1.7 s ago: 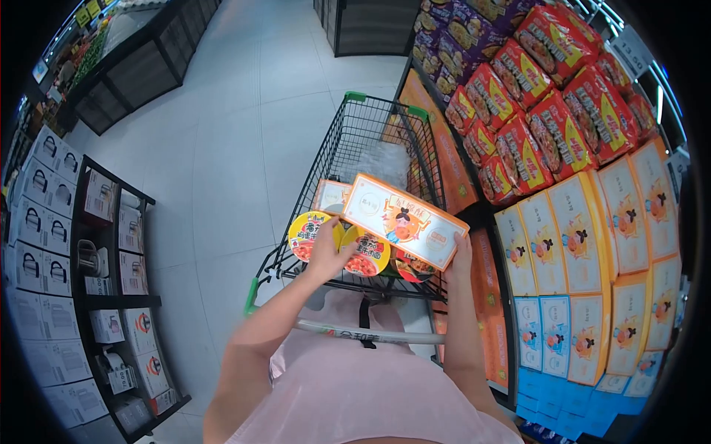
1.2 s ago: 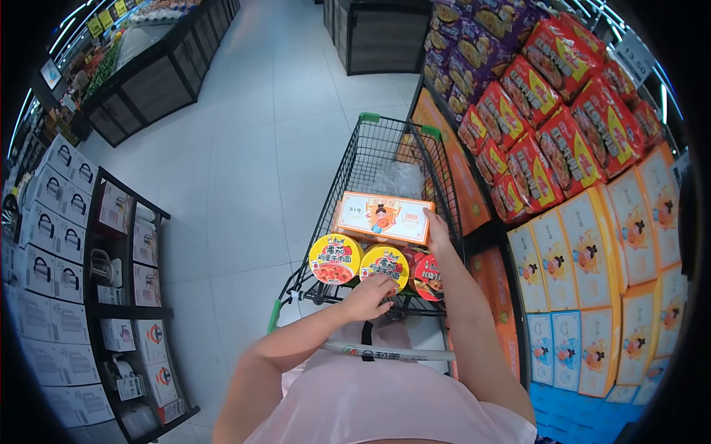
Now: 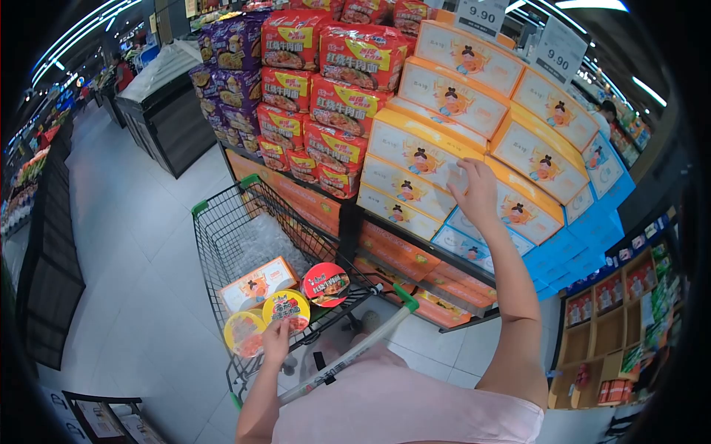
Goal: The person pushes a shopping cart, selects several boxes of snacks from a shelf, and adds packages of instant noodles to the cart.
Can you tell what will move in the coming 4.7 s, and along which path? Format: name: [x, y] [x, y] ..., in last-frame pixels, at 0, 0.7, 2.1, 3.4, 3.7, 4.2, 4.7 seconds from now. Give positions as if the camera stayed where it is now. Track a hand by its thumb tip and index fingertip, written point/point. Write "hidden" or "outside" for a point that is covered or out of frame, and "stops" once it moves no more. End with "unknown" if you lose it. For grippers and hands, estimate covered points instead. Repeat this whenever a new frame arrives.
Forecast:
orange and white snack box: [540, 162] [540, 162] [542, 153] [309, 306] [284, 297] stops
left hand: [286, 320]/[289, 329] [286, 321]/[289, 327] [288, 322]/[290, 325] [258, 316]/[255, 310] [236, 317]/[233, 307] [222, 317]/[229, 308] [221, 319]/[239, 314]
right hand: [453, 184]/[462, 164] [447, 172]/[464, 144] [527, 162]/[531, 122] [370, 222]/[352, 224] [337, 252]/[316, 261] [326, 262]/[308, 270] [326, 265]/[312, 270]

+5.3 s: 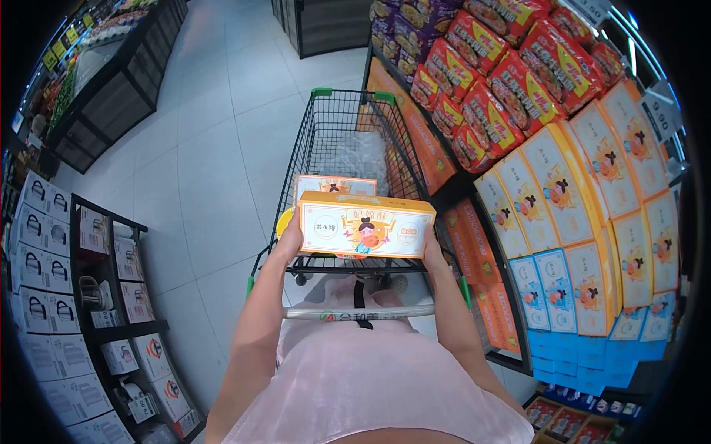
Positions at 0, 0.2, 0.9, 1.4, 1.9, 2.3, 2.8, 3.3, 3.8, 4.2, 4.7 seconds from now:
orange and white snack box: [366, 226] [366, 227] [367, 227] [366, 227] [365, 227] [376, 210] [347, 180] [337, 188] stops
left hand: [294, 208]/[312, 213] [294, 208]/[312, 211] [296, 208]/[313, 212] [297, 209]/[313, 212] [296, 210]/[311, 214] [312, 220]/[316, 223] [353, 252]/[351, 248] stops

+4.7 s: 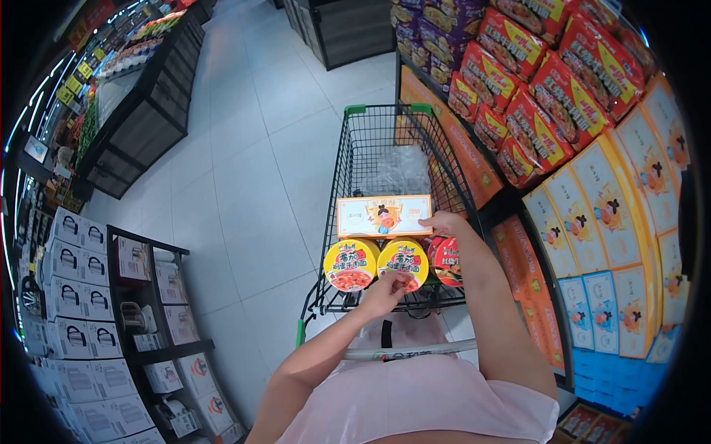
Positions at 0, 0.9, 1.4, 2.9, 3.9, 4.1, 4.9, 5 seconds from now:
orange and white snack box: [610, 208] [610, 208] [610, 208] [613, 196] [446, 301] [439, 293] [452, 294] [458, 286]
left hand: [401, 291]/[402, 282] [402, 289]/[398, 293] [399, 279]/[399, 285] [400, 280]/[398, 278] [387, 277]/[380, 256] [373, 270]/[368, 250] [390, 275]/[385, 255] [387, 267]/[391, 265]
right hand: [417, 224]/[424, 226] [512, 276]/[512, 275] [630, 255]/[650, 245] [624, 242]/[647, 232] [476, 286]/[477, 271] [515, 247]/[491, 251] [509, 278]/[507, 261] [517, 264]/[510, 255]

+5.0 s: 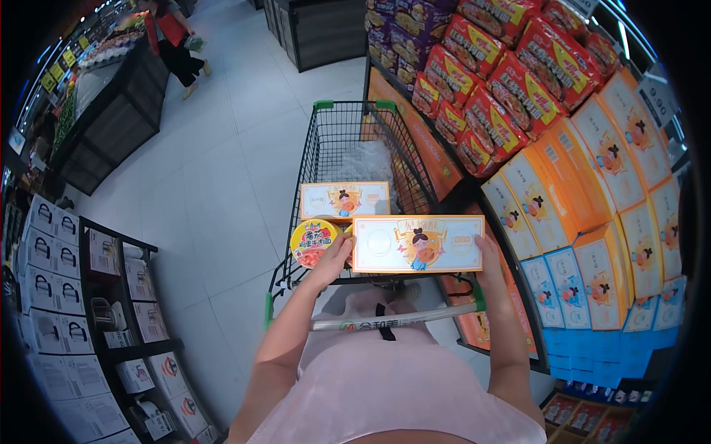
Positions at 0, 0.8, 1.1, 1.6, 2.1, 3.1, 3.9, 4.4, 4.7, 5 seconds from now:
black wire shopping cart with green corners: [361, 198] [361, 198] [361, 198] [361, 198] [353, 199] [313, 193] [297, 183] [293, 168] [300, 154] [304, 138]
orange and white snack box: [418, 244] [347, 202] [346, 204] [344, 212] [290, 80] stops
left hand: [351, 239]/[354, 240] [370, 274]/[363, 266] [371, 274]/[362, 266] [372, 277]/[362, 269] [354, 276]/[348, 273] [278, 254]/[277, 247] [240, 245]/[237, 234] [252, 227]/[242, 214] [261, 212]/[254, 198] [273, 182]/[266, 174]
right hand: [475, 237]/[468, 230] [381, 193]/[386, 188] [363, 178]/[371, 171] [352, 186]/[365, 186] [438, 243]/[442, 237] [366, 253]/[363, 249] [330, 244]/[334, 241] [341, 217]/[344, 214] [347, 198]/[350, 196] [352, 178]/[356, 177]

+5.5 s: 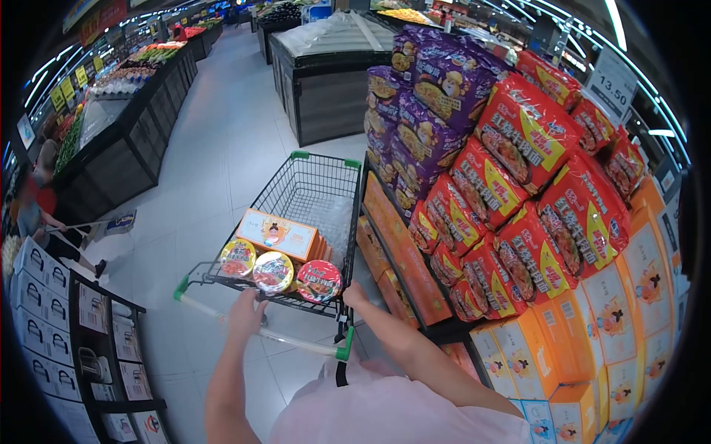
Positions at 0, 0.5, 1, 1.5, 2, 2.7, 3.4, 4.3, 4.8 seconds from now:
black wire shopping cart with green corners: [294, 239] [296, 225] [295, 214] [289, 196] [284, 201] [286, 212] [289, 209] [285, 218] [285, 206]
purple instant noodle multipack: [451, 83] [451, 83] [451, 83] [440, 79] [464, 97] [417, 93] [375, 236] [352, 200] [330, 166]
left hand: [266, 305]/[256, 300] [269, 284]/[260, 278] [276, 265]/[267, 262] [272, 252]/[266, 250] [267, 242]/[263, 247] [270, 247]/[265, 251] [262, 252]/[257, 255] [245, 272]/[243, 273] [216, 263]/[198, 251]
right hand: [343, 288]/[351, 285] [347, 273]/[351, 269] [357, 268]/[363, 265] [431, 39]/[437, 28] [471, 51]/[478, 55] [443, 39]/[451, 40] [401, 199]/[407, 205] [384, 171]/[382, 181] [347, 144]/[348, 151]

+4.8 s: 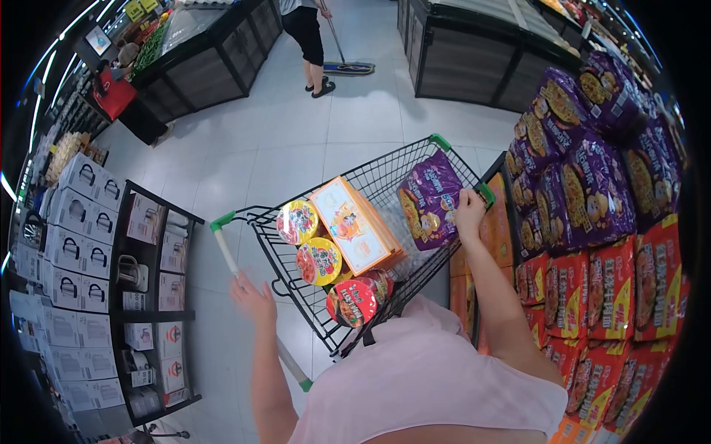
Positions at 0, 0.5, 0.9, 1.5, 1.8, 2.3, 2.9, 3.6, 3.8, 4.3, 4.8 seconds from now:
black wire shopping cart with green corners: [361, 233] [366, 226] [367, 225] [368, 224] [364, 223] [372, 236] [379, 249] [372, 256] [375, 254] [373, 251] [363, 251]
purple instant noodle multipack: [432, 201] [400, 204] [393, 202] [391, 203] [392, 204] [394, 210] stops
red instant noodle multipack: [658, 277] [658, 277] [658, 277] [658, 277] [658, 277] [658, 277] [658, 277] [667, 267] [677, 262] [646, 234] [523, 193]
left hand: [261, 285]/[243, 271] [253, 291]/[238, 288] [254, 290]/[238, 288] [254, 291]/[239, 291] [256, 288]/[239, 284] [248, 282]/[238, 276] [269, 281]/[266, 284] [270, 286]/[267, 290] [269, 285]/[267, 290] [270, 286]/[268, 290] [264, 285]/[252, 276]
right hand: [464, 189]/[462, 195] [410, 193]/[411, 196] [393, 213]/[400, 207] [394, 218]/[401, 219] [400, 219]/[404, 219] [453, 232]/[447, 242] [642, 184]/[648, 178] unknown

